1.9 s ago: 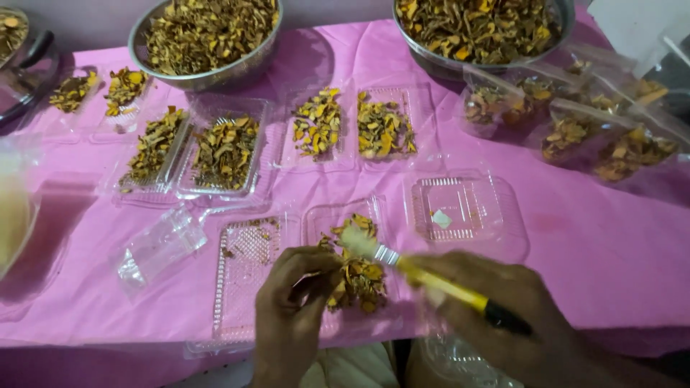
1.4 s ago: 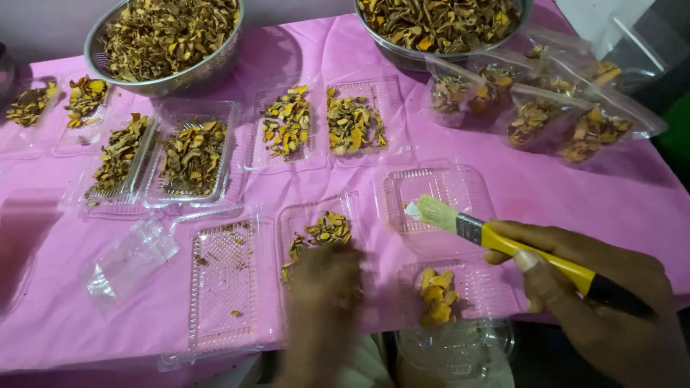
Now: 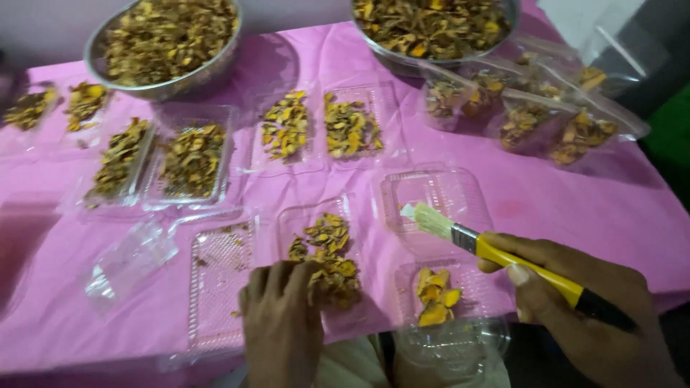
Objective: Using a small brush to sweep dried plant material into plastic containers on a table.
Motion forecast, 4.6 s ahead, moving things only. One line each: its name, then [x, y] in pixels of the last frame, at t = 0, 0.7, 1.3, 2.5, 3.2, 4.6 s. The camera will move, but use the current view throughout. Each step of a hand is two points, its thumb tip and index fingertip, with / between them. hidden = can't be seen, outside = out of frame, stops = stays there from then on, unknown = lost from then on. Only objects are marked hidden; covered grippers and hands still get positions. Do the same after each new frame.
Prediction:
yellow-handled paintbrush: [517, 264] [407, 307] [399, 290] [460, 283] [398, 309] [472, 276]
left hand: [321, 296]/[327, 262] [322, 300]/[315, 277] [308, 287]/[310, 270] [322, 289]/[321, 266] [317, 278]/[320, 264] [314, 289]/[306, 270]
right hand: [513, 274]/[485, 238] [410, 330]/[380, 292] [403, 314]/[378, 277] [456, 300]/[433, 266] [408, 326]/[379, 293] [467, 287]/[442, 255]

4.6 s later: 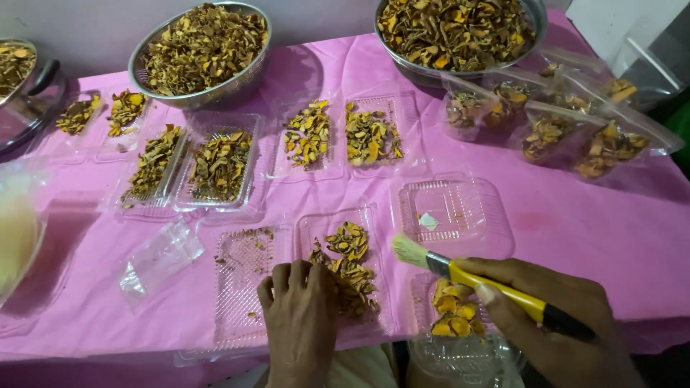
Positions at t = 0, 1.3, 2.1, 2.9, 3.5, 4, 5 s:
yellow-handled paintbrush: [491, 288] [529, 283] [503, 281] [485, 290] [437, 299] [397, 305] [531, 277]
left hand: [330, 294]/[323, 274] [417, 293]/[410, 298] [333, 268]/[343, 226] [329, 264]/[333, 243] [319, 277]/[322, 255] [322, 271]/[326, 250] [313, 295]/[310, 265]
right hand: [485, 299]/[460, 265] [525, 288]/[496, 261] [496, 293]/[470, 259] [480, 307]/[454, 268] [432, 315]/[406, 281] [398, 321]/[368, 289] [529, 296]/[499, 254]

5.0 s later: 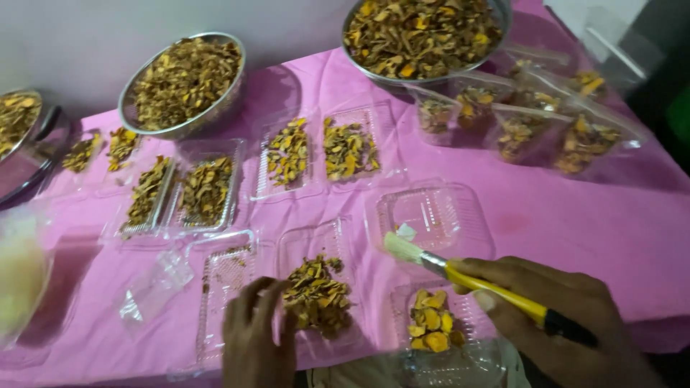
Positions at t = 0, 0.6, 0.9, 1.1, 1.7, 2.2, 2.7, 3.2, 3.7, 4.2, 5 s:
yellow-handled paintbrush: [487, 289] [453, 297] [416, 306] [361, 331] [491, 277] [563, 294] [564, 284] [406, 339] [471, 294] [575, 311] [486, 328]
left hand: [295, 314]/[290, 285] [327, 322]/[323, 295] [312, 301]/[311, 287] [301, 303]/[305, 282] [405, 320]/[405, 310] [294, 333]/[291, 322] [306, 311]/[304, 310] [302, 313]/[298, 302] [353, 307]/[361, 306] [316, 328]/[315, 314] [312, 329]/[311, 316]
right hand: [486, 309]/[456, 267] [454, 316]/[422, 275] [414, 324]/[386, 286] [367, 347]/[339, 317] [492, 281]/[472, 252] [582, 302]/[559, 270] [586, 300]/[566, 264] [427, 363]/[398, 323] [472, 306]/[450, 271] [602, 322]/[571, 291] [482, 333]/[457, 298]

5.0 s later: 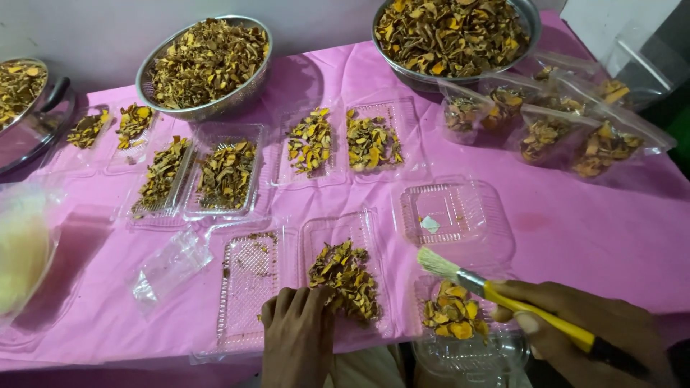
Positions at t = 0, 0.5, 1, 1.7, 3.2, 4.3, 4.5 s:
yellow-handled paintbrush: [525, 311] [436, 324] [438, 313] [562, 294] [579, 290] [429, 291] [505, 274]
left hand: [335, 313]/[334, 301] [337, 299]/[336, 286] [345, 295]/[344, 281] [333, 296]/[337, 274] [434, 314]/[441, 279] [341, 289]/[339, 286] [401, 309]/[407, 304]
right hand: [523, 316]/[494, 284] [436, 346]/[412, 308] [440, 334]/[414, 294] [552, 302]/[523, 269] [579, 289]/[551, 254] [428, 311]/[399, 280] [499, 292]/[471, 251]

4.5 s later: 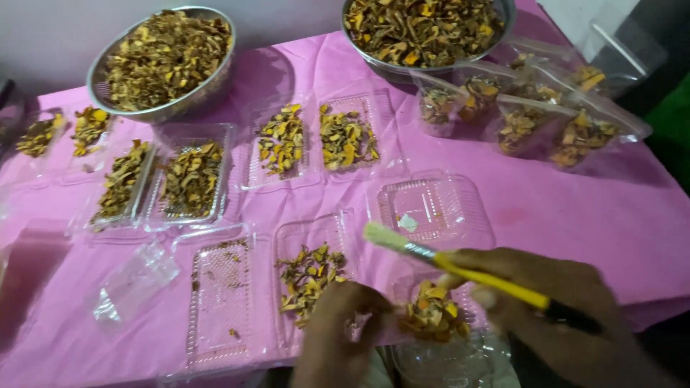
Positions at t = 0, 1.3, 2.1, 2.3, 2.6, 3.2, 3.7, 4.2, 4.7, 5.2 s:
yellow-handled paintbrush: [480, 278] [496, 303] [479, 309] [478, 307] [412, 304] [515, 271] [576, 304] [590, 326] outside outside
left hand: [380, 314]/[386, 309] [315, 295]/[314, 277] [316, 313]/[322, 276] [320, 304]/[320, 285] [305, 300]/[309, 282] [395, 309]/[400, 297] [309, 344]/[301, 315] outside outside outside
right hand: [474, 298]/[445, 255] [500, 323]/[460, 280] [481, 329]/[448, 285] [488, 330]/[448, 285] [418, 335]/[387, 296] [504, 275]/[480, 244] [591, 298]/[555, 272] [620, 350]/[588, 307] outside outside

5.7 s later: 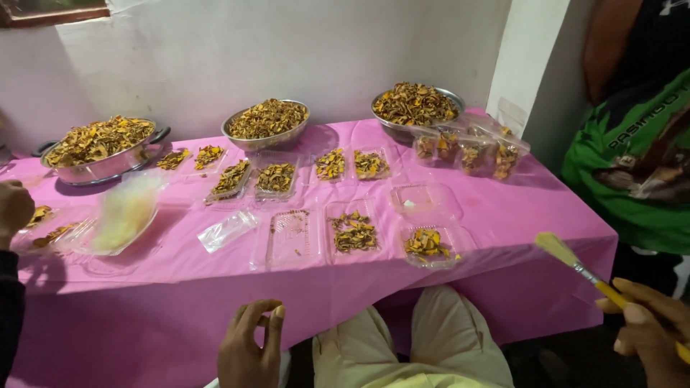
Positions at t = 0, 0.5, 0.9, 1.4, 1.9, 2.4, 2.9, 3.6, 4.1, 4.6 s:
yellow-handled paintbrush: [611, 293] [561, 310] [551, 305] [543, 301] [498, 268] [398, 210] [417, 209] [497, 228] [493, 232] [406, 218]
left hand: [280, 311]/[282, 310] [319, 283]/[320, 286] [369, 244]/[366, 223] [366, 234]/[368, 225] [353, 220]/[358, 220] [341, 218]/[352, 211] [354, 223]/[358, 216] [363, 227]/[362, 219] [362, 233]/[365, 228] [360, 209]/[363, 208]
right hand: [633, 315]/[617, 283] [578, 330]/[563, 297] [570, 323]/[555, 294] [555, 312]/[539, 294] [500, 270]/[488, 257] [392, 218]/[386, 204] [411, 215]/[411, 205] [496, 229]/[491, 217] [492, 232]/[485, 222] [407, 226]/[400, 212]

